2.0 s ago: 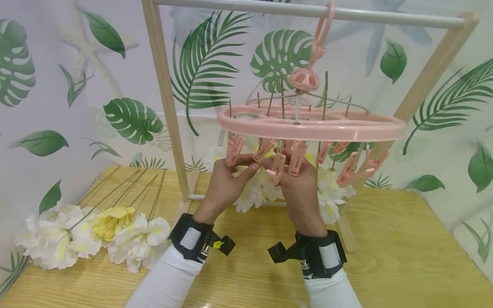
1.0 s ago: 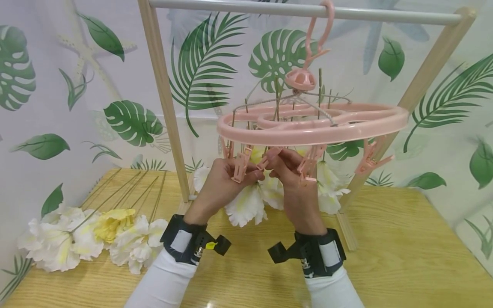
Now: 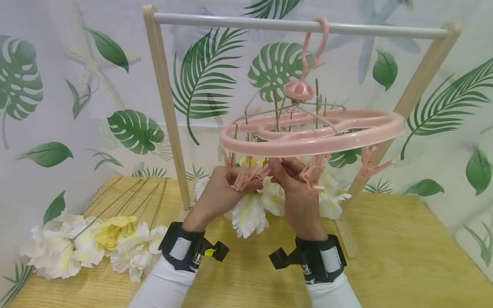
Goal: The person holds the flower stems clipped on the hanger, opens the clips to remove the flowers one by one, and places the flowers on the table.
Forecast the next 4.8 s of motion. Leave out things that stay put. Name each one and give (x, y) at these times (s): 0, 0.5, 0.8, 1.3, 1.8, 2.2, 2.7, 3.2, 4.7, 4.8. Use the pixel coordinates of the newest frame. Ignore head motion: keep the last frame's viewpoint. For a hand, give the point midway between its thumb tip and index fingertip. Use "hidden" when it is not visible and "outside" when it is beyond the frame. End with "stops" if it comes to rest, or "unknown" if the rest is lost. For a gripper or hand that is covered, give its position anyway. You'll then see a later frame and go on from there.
white flower with green stem: (250, 212) (251, 214) (251, 214) (248, 214) (245, 217) (239, 218) (229, 221) (216, 226) (178, 232) (177, 231)
left hand: (266, 182) (262, 187) (263, 188) (263, 186) (258, 191) (253, 193) (246, 196) (232, 205) (198, 210) (197, 209)
right hand: (279, 157) (283, 154) (285, 153) (287, 152) (289, 151) (285, 154) (293, 150) (285, 154) (297, 149) (296, 147)

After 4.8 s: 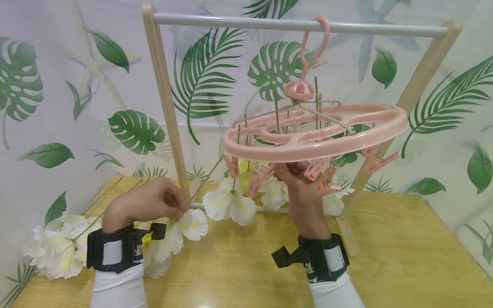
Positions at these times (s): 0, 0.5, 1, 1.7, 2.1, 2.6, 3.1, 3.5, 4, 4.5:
white flower with green stem: (178, 230) (171, 230) (161, 226) (146, 211) (142, 206) (134, 201) (122, 191) (117, 194) (76, 190) (70, 206)
left hand: (198, 209) (191, 210) (179, 207) (170, 189) (165, 185) (159, 179) (147, 169) (138, 168) (118, 171) (121, 182)
right hand: (296, 147) (292, 151) (286, 153) (282, 154) (280, 155) (278, 157) (278, 155) (274, 158) (272, 161) (264, 172)

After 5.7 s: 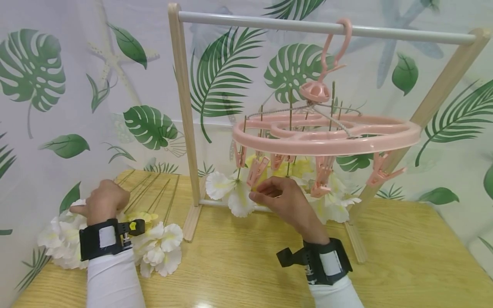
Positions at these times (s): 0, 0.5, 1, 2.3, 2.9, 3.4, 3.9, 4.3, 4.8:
pink round clip hanger: (324, 132) (324, 132) (324, 132) (324, 132) (328, 134) (331, 135) stops
white flower with green stem: (83, 218) (84, 216) (100, 215) stops
white flower with green stem: (233, 191) (233, 191) (233, 191) (233, 191) (246, 204) (248, 210) (253, 214) (255, 217) (255, 218)
right hand: (261, 192) (259, 188) (262, 184) (263, 181) (262, 179) (262, 174) stops

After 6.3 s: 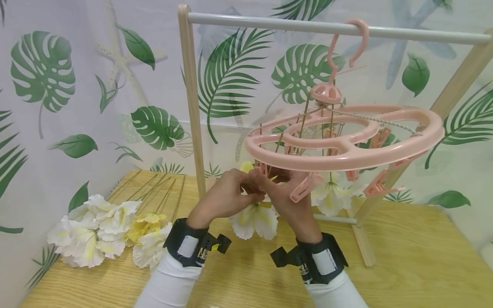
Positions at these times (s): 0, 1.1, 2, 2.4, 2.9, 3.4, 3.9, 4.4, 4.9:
white flower with green stem: (255, 219) (251, 218) (244, 225) (235, 233) (226, 240) (213, 245) (211, 240) (218, 223) (214, 210)
left hand: (269, 193) (267, 193) (265, 199) (259, 207) (251, 213) (242, 218) (235, 220) (232, 205) (228, 185)
right hand: (264, 171) (265, 167) (266, 169) (267, 170) (268, 168) (271, 166) stops

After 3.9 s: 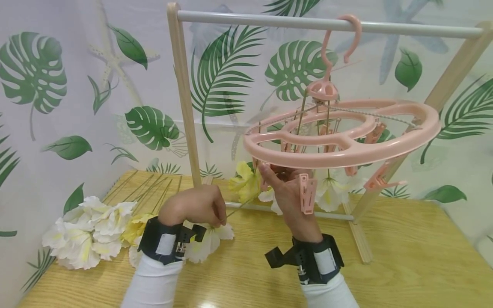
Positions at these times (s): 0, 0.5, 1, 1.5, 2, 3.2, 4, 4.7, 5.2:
white flower with green stem: (207, 240) (214, 223) (207, 209) (194, 194) (184, 184) (150, 174) (142, 194) (144, 208) (146, 214)
left hand: (230, 219) (228, 204) (223, 184) (217, 165) (205, 153) (161, 139) (157, 154) (166, 176) (173, 187)
right hand: (268, 162) (267, 163) (268, 162) (265, 160) (262, 163) (256, 169) (256, 172) (261, 189) (266, 192)

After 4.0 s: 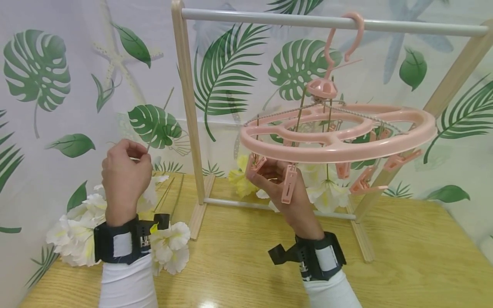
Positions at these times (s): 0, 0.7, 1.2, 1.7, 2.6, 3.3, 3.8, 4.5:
white flower with green stem: (148, 192) (148, 206) (148, 212) (131, 210) (120, 209) (136, 214) stops
left hand: (160, 153) (169, 174) (175, 186) (177, 188) (180, 191) (184, 182) (199, 170) (232, 172)
right hand: (259, 171) (264, 188) (269, 191) (268, 192) (267, 192) (267, 193) (268, 194) (289, 202)

